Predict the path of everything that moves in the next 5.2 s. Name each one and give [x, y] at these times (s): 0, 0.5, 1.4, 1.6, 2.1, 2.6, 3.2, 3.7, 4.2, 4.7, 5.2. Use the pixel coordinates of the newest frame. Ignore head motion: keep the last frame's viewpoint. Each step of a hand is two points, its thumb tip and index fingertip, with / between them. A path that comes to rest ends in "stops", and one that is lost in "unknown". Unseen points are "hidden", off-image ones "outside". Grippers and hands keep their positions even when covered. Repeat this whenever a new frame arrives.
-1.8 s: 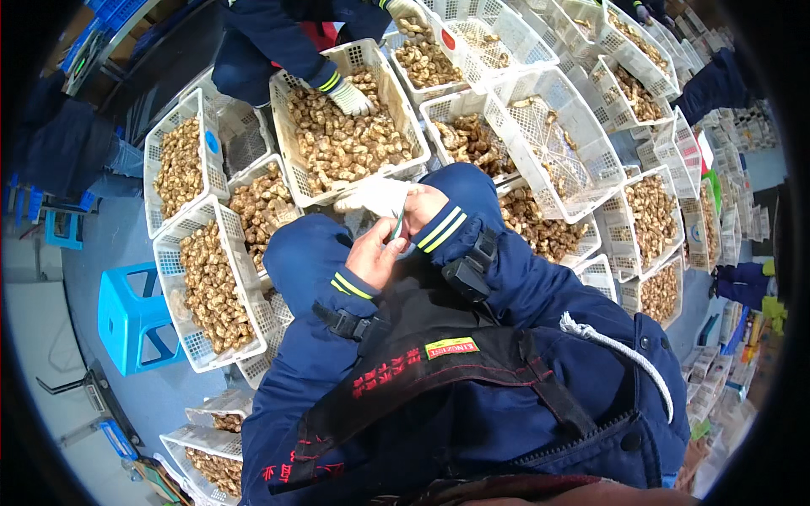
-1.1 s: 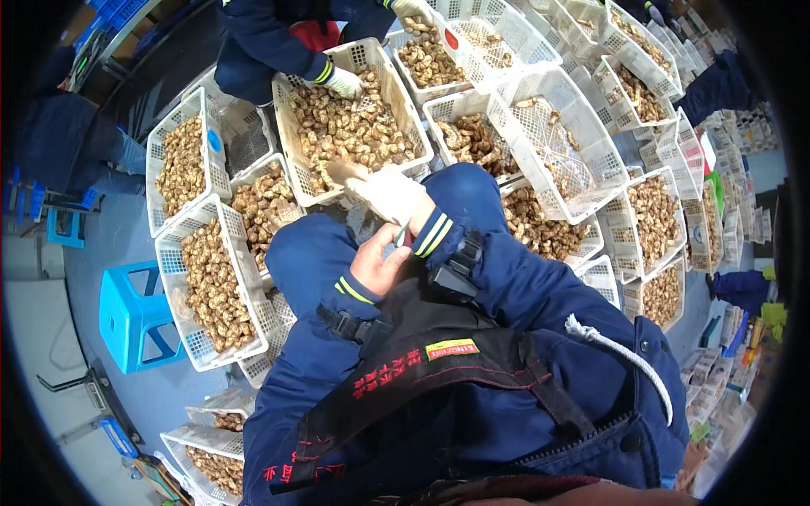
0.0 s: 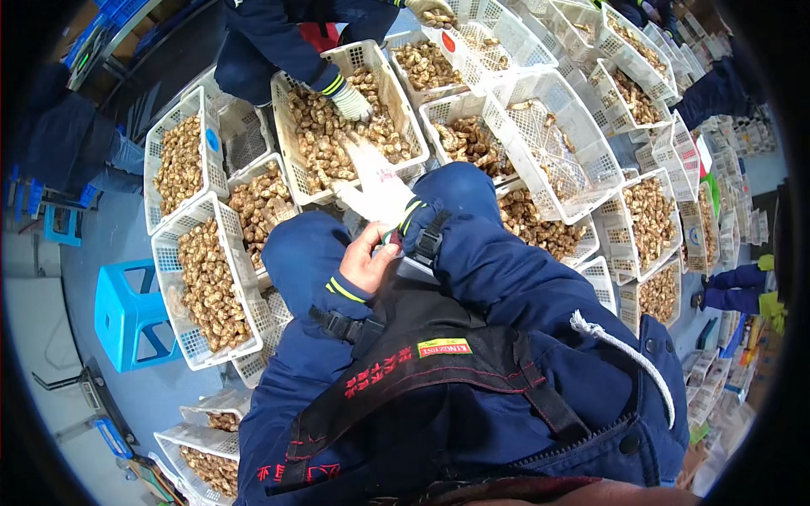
white work glove with green cuff: hidden [276, 223] [276, 223] [275, 224] [217, 202] [340, 187] [328, 204] [347, 212] stops
left hand: [397, 247]/[397, 240] [393, 235]/[386, 228] [301, 253]/[316, 262] [298, 251]/[305, 253] [250, 208]/[252, 208] [319, 189]/[325, 182] [346, 196]/[337, 188] [350, 206]/[343, 200] [347, 210]/[340, 205] [359, 217]/[349, 210] [349, 209]/[339, 202]
right hand: [340, 188]/[348, 142] [349, 199]/[347, 161] [380, 128]/[380, 129] [374, 131]/[371, 132] [334, 178]/[333, 137] [378, 163]/[362, 146] [367, 227]/[352, 184] [388, 184]/[387, 180] [383, 194]/[394, 185] [388, 200]/[394, 194] [386, 190]/[391, 181]

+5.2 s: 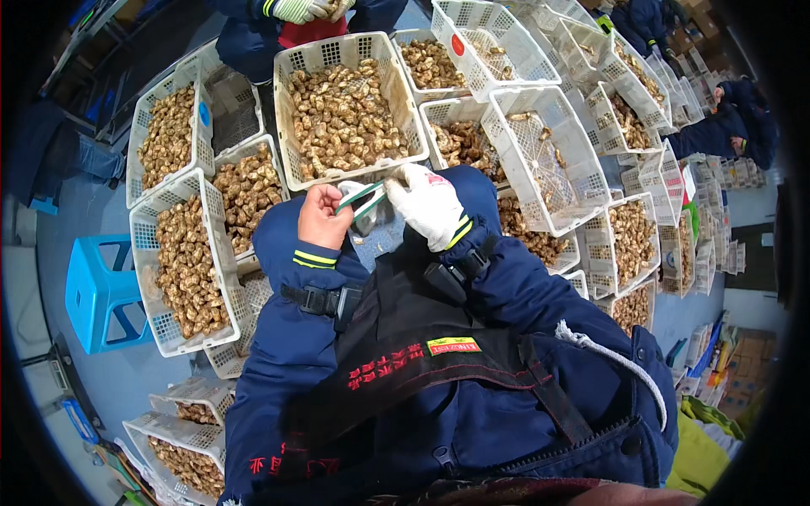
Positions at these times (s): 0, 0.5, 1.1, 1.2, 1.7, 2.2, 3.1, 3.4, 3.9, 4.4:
white work glove with green cuff: [363, 207] [363, 203] [372, 206] [374, 200] [355, 179] [354, 171] [338, 148] [323, 183] [336, 167] [337, 161]
left hand: [348, 202]/[339, 194] [362, 206]/[353, 197] [355, 212]/[351, 199] [376, 214]/[374, 199] [354, 201]/[356, 213] [381, 213]/[375, 197] [331, 165]/[346, 156] [318, 173]/[344, 160] [350, 180]/[351, 169] [351, 133]/[346, 104]
right hand: [391, 188]/[396, 178] [378, 211]/[386, 199] [386, 199]/[393, 198] [386, 197]/[394, 193] [375, 206]/[376, 193] [353, 216]/[356, 203] [335, 223]/[344, 210] [339, 225]/[351, 209] [368, 199]/[380, 189] [362, 214]/[370, 209]

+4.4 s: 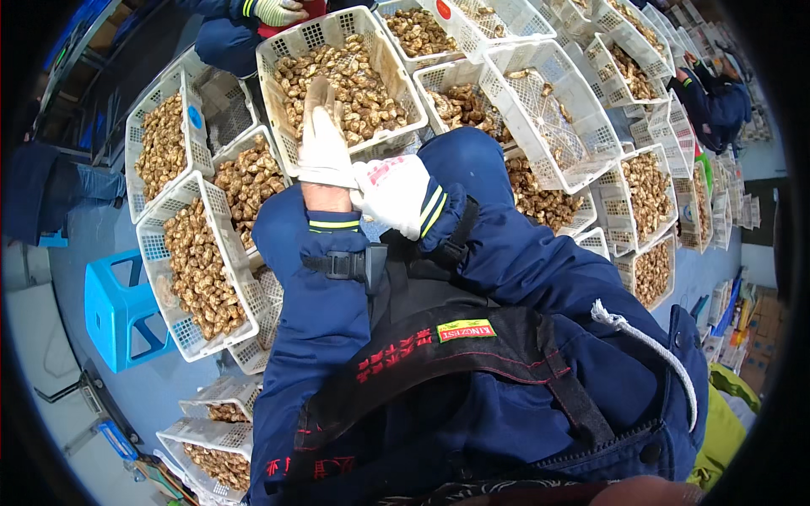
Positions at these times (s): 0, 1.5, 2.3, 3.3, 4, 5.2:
left hand: [330, 108]/[321, 81] [343, 125]/[352, 109] [326, 119]/[295, 124] [306, 144]/[284, 122] [343, 129]/[370, 123] [324, 145]/[324, 132]
right hand: [356, 189]/[364, 183] [357, 199]/[367, 190] [360, 169]/[364, 154] [354, 163]/[355, 136] [372, 141]/[371, 123] [360, 206]/[351, 195]

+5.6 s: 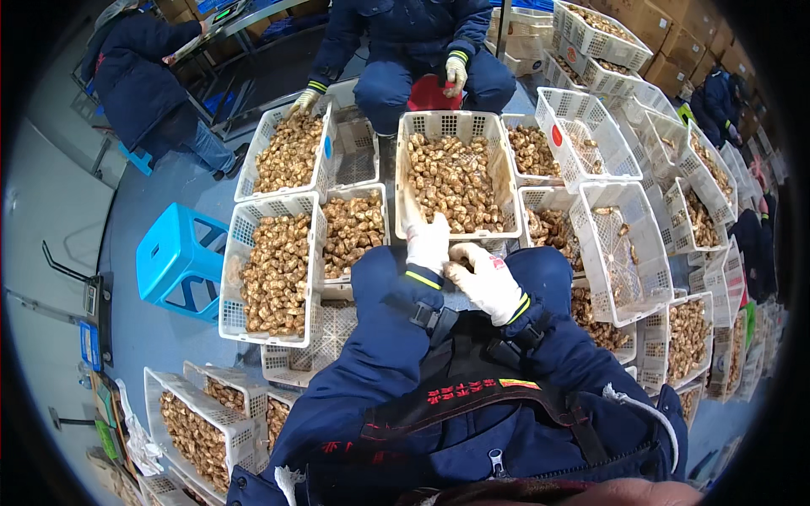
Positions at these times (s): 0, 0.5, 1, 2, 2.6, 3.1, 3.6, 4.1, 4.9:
left hand: [436, 216]/[408, 196] [458, 216]/[431, 191] [410, 195]/[405, 174] [373, 189]/[364, 174] [443, 209]/[437, 185] [409, 192]/[392, 182] [400, 196]/[367, 181] [427, 199]/[380, 178] [463, 221]/[430, 195]
right hand: [447, 274]/[448, 261] [448, 271]/[453, 269] [437, 254]/[448, 250] [424, 263]/[431, 247] [439, 268]/[437, 264] [430, 246]/[433, 247] [434, 255]/[434, 247] [447, 265]/[453, 251] [447, 276]/[432, 270]

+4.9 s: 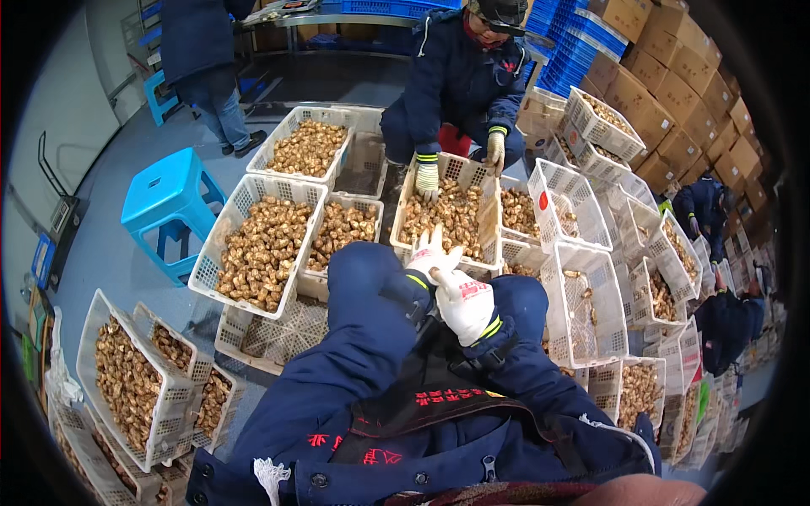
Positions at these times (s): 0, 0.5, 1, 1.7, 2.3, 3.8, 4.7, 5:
left hand: [459, 252]/[435, 224] [393, 191]/[408, 189] [396, 193]/[406, 172] [471, 237]/[463, 226] [465, 172]/[471, 173] [352, 85]/[383, 70] [364, 124]/[361, 121] [384, 127]/[388, 129]
right hand: [443, 284]/[434, 272] [439, 263]/[443, 248] [413, 257]/[412, 273] [501, 186]/[480, 176] [477, 201]/[461, 199] [437, 232]/[439, 227] [456, 229]/[448, 223] [447, 224]/[446, 225]

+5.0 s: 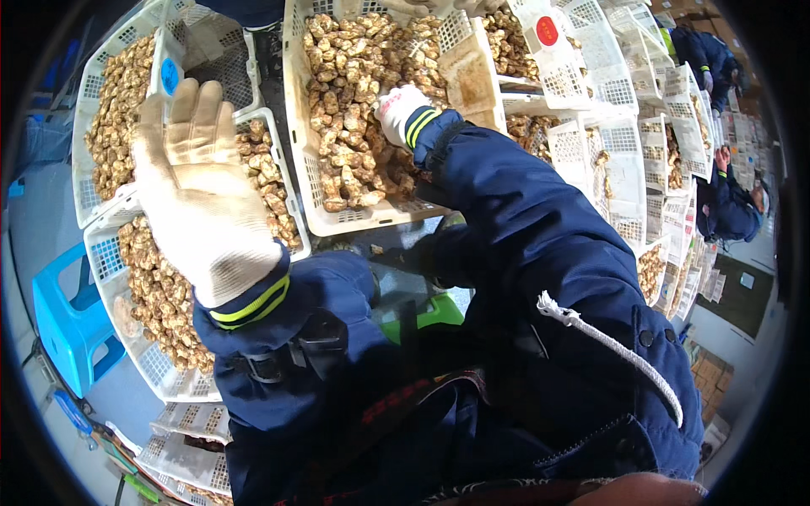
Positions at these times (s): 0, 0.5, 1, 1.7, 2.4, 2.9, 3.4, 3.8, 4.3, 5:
handful of brown mushrooms: hidden hidden [272, 124] [278, 113] [254, 111] [250, 126] [261, 121] [295, 109] [277, 104] [267, 106]
left hand: [127, 140]/[158, 93] [222, 98]/[247, 79] [240, 102]/[257, 91] [240, 89]/[264, 78] [217, 78]/[241, 79] [209, 96]/[237, 81] [219, 91]/[249, 76] [248, 78]/[287, 71] [224, 77]/[264, 50] [211, 76]/[256, 48]
right hand: [388, 116]/[386, 112] [374, 89]/[374, 70] [369, 67]/[366, 49] [364, 67]/[373, 60] [390, 118]/[381, 112] [376, 109]/[382, 94] [410, 73]/[403, 79] [343, 44]/[339, 22] [394, 122]/[381, 105] [431, 88]/[393, 78]

